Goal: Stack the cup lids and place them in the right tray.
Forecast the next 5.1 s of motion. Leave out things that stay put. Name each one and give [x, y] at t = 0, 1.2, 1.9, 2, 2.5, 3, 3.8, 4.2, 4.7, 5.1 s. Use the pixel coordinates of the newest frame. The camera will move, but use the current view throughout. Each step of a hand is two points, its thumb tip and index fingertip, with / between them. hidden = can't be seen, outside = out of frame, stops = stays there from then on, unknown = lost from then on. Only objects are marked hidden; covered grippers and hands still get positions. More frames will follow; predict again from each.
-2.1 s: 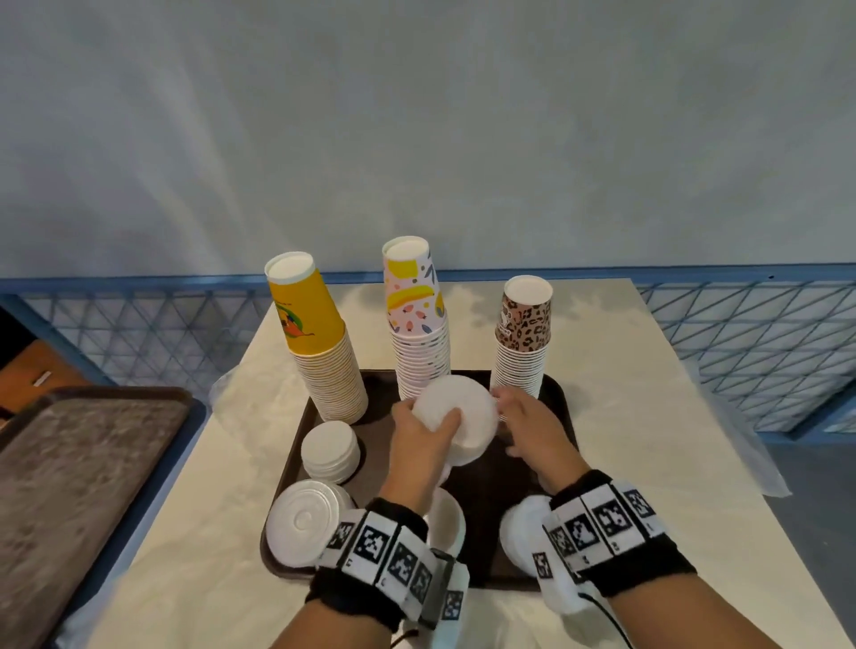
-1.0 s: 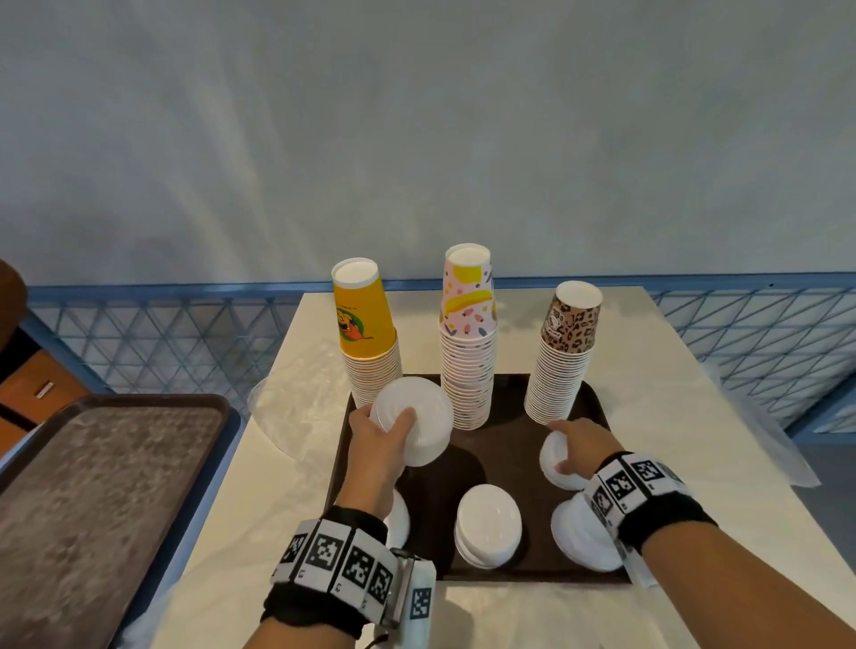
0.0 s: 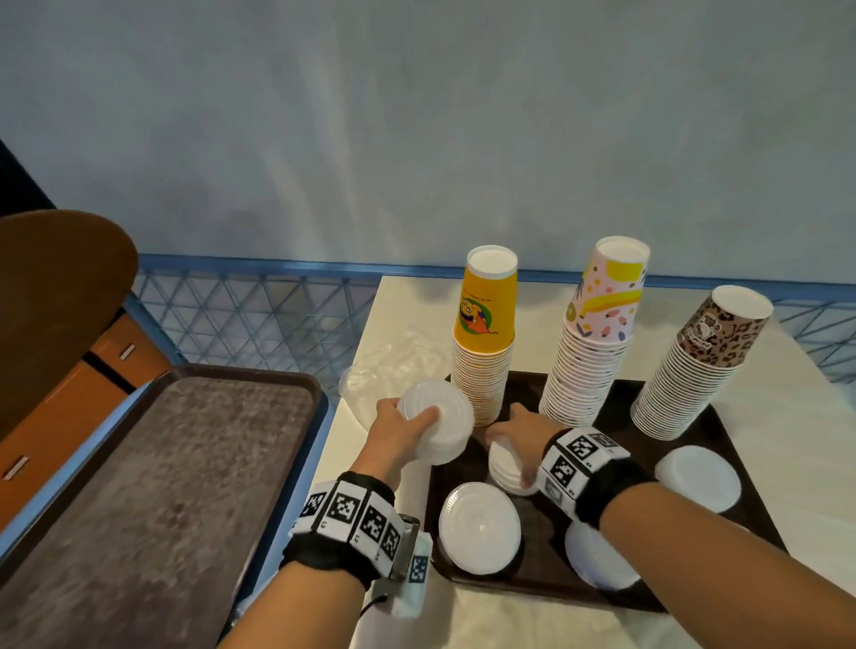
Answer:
stack of large translucent lids: [436, 420] [481, 446] stops
stack of small white lids: [512, 466] [586, 471] [586, 471] [586, 471] [586, 471] [588, 458] stops
stack of leopard print cups: [700, 363] [700, 363] [700, 363] [700, 363] [700, 363] [700, 363] [700, 363] [700, 363] [720, 356] [721, 356]
left hand: [434, 404]/[403, 396] [465, 438]/[445, 435] [463, 475]/[449, 464] [467, 455]/[453, 440] [588, 531]/[572, 514] [579, 459]/[561, 441] [706, 485]/[672, 467] [702, 425]/[633, 395] [716, 424]/[667, 387] [737, 458]/[721, 421]
right hand: [506, 460]/[487, 437] [487, 461]/[509, 448] [483, 480]/[510, 453] [500, 468]/[516, 436] [603, 538]/[608, 520] [602, 466]/[604, 447] [720, 474]/[722, 458] [725, 422]/[726, 390] [723, 411]/[727, 370] [786, 462]/[786, 428]

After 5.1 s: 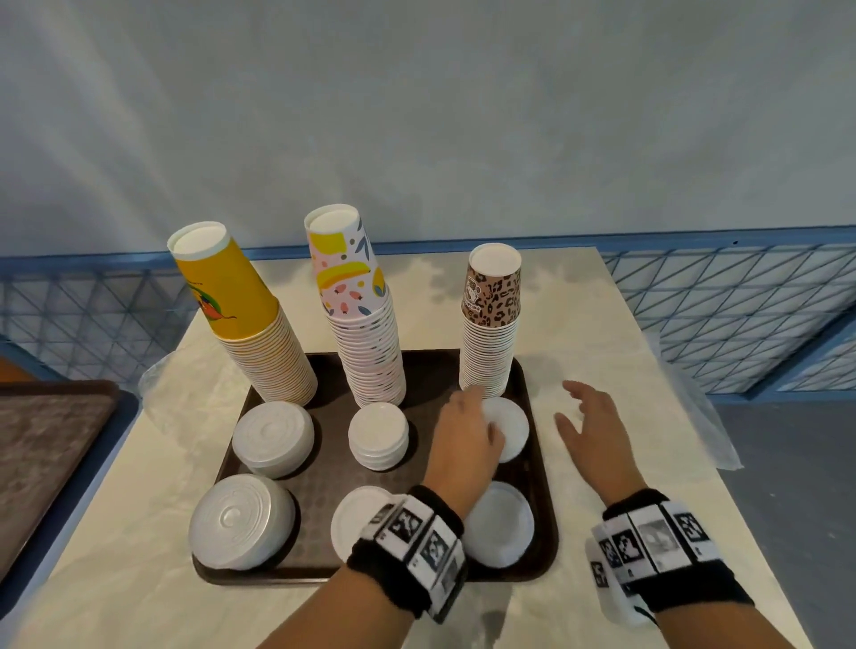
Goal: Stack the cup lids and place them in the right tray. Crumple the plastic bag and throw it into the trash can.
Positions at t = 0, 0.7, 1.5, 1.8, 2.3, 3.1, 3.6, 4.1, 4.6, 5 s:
bunch of clear plastic bags: [682, 401] [656, 412] [650, 435] [616, 460] [467, 485] outside outside outside outside outside
left hand: [493, 421]/[487, 385] [547, 520]/[537, 512] [591, 428]/[603, 424] [544, 439]/[546, 405] [388, 449]/[376, 397] [65, 606]/[47, 566] outside outside outside outside
right hand: [557, 416]/[563, 383] [581, 427]/[579, 433] [738, 490]/[740, 466] [586, 599]/[600, 561] [640, 551]/[632, 558] outside/[363, 635] outside outside outside/[82, 641] outside

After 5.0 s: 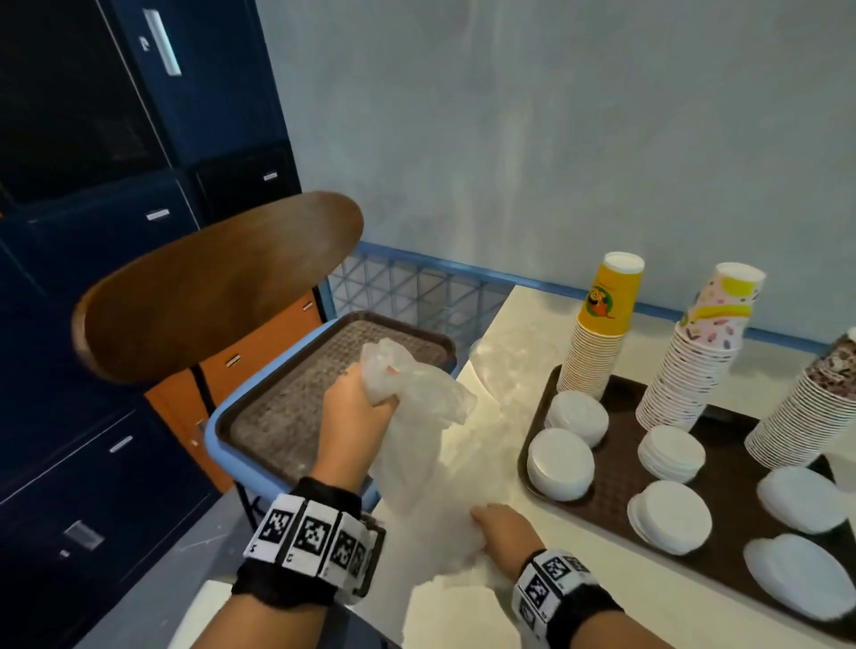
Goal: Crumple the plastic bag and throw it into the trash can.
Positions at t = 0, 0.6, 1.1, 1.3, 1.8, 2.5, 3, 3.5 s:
bunch of clear plastic bags: [412, 408] [445, 396] [391, 355] [387, 350] [449, 346] [399, 320] [420, 328] [439, 335]
small clear plastic bag: [512, 364] [512, 364] [512, 364] [512, 364] [512, 364] [512, 364] [519, 336] [530, 275]
left hand: [390, 380]/[390, 377] [434, 423]/[444, 343] [373, 343]/[373, 320] [376, 337]/[372, 301] [431, 357]/[432, 263] [385, 315]/[389, 297] [411, 315]/[416, 301] [432, 332]/[433, 307]
right hand: [480, 523]/[471, 512] [454, 409]/[447, 394] [469, 546]/[455, 472] [486, 488]/[483, 493] [476, 321]/[460, 308] [490, 393]/[515, 370] [528, 363]/[527, 366] [532, 295]/[527, 300]

